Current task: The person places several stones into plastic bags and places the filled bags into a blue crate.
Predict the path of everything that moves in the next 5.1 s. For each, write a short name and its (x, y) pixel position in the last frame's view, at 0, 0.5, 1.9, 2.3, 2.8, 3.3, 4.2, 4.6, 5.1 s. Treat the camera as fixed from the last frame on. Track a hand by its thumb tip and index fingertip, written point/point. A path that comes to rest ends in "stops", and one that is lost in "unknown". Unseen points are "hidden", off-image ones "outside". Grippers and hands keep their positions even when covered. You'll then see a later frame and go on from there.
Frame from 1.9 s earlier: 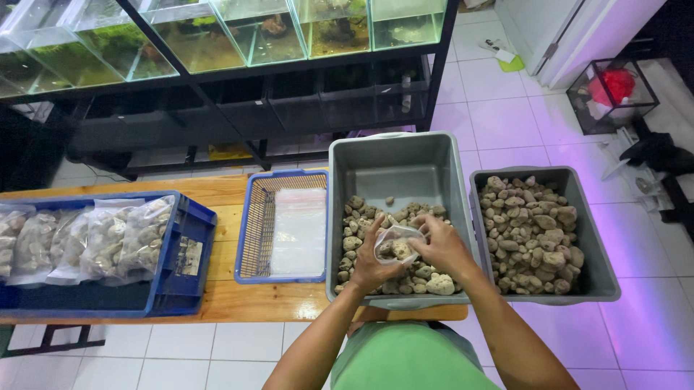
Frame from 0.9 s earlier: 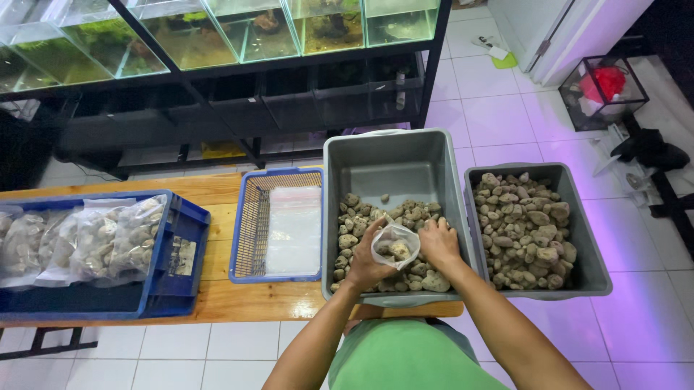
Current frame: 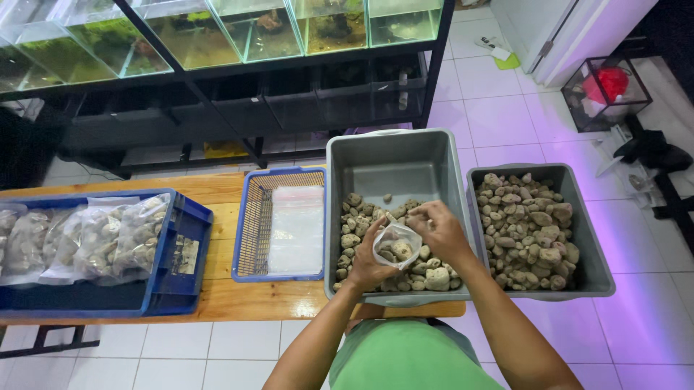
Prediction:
right hand: (410, 225)/(412, 220) (416, 238)/(424, 237) (416, 250)/(420, 244) (409, 245)/(416, 241) (411, 231)/(412, 219) (429, 243)/(433, 240) (416, 220)/(415, 211) (421, 251)/(421, 244) (412, 226)/(414, 211)

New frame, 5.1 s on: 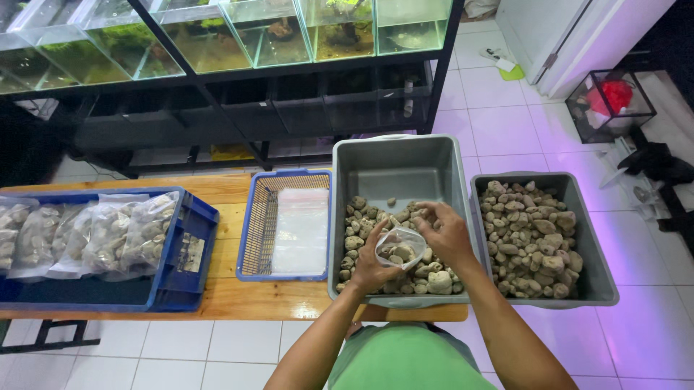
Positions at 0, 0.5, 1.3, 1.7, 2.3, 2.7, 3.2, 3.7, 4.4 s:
small grey-brown stone: (426, 216) (396, 250) hidden hidden hidden hidden hidden hidden hidden
left hand: (409, 271)/(386, 224) (409, 273)/(386, 224) (409, 272)/(386, 224) (411, 270)/(387, 223) (407, 270)/(384, 225) (408, 271)/(385, 225) (410, 273)/(388, 225) (399, 248)/(405, 223) (383, 245)/(372, 248)
right hand: (416, 227)/(419, 212) (422, 236)/(429, 227) (429, 239)/(430, 237) (405, 236)/(408, 226) (422, 257)/(425, 257) (423, 257)/(421, 254) (413, 250)/(410, 238) (403, 286)/(409, 283) (442, 251)/(443, 253)

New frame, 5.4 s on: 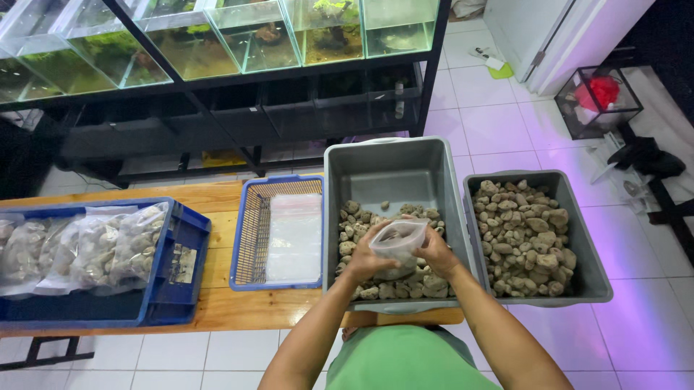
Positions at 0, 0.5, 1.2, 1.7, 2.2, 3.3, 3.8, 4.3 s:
left hand: (405, 275)/(395, 226) (390, 253)/(395, 248) (375, 248)/(376, 251) (384, 248)/(384, 249) (386, 250)/(387, 251) (392, 257)/(387, 256) (389, 259)/(382, 259) (392, 256)/(389, 257)
right hand: (405, 256)/(406, 223) (401, 248)/(399, 245) (421, 230)/(423, 236) (418, 246)/(420, 243) (419, 248)/(421, 246) (408, 253)/(410, 250) stops

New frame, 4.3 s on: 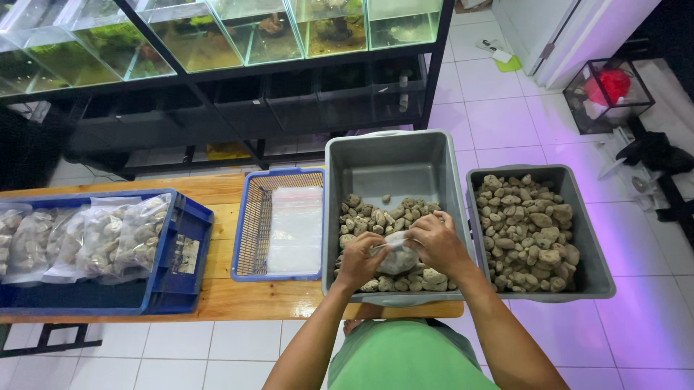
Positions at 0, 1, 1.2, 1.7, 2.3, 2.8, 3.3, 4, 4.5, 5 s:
clear zip bag of stones: (396, 255) (398, 256) (395, 248) (343, 237) (371, 243) (377, 239) (379, 237) (363, 249) (290, 254) (248, 262)
left hand: (391, 251)/(388, 252) (388, 250)/(384, 254) (389, 238)/(384, 241) (330, 212)/(338, 218) (351, 213)/(372, 216) (358, 214)/(383, 219) (389, 246)/(380, 227) (346, 227)/(350, 230) (270, 226)/(281, 226) (234, 232)/(249, 232)
right hand: (407, 247)/(410, 246) (424, 240)/(427, 239) (415, 268)/(401, 231) (336, 277)/(371, 233) (388, 259)/(376, 251) (389, 261)/(381, 254) (395, 259)/(389, 249) (381, 267)/(373, 255) (289, 278)/(291, 261) (244, 285)/(250, 267)

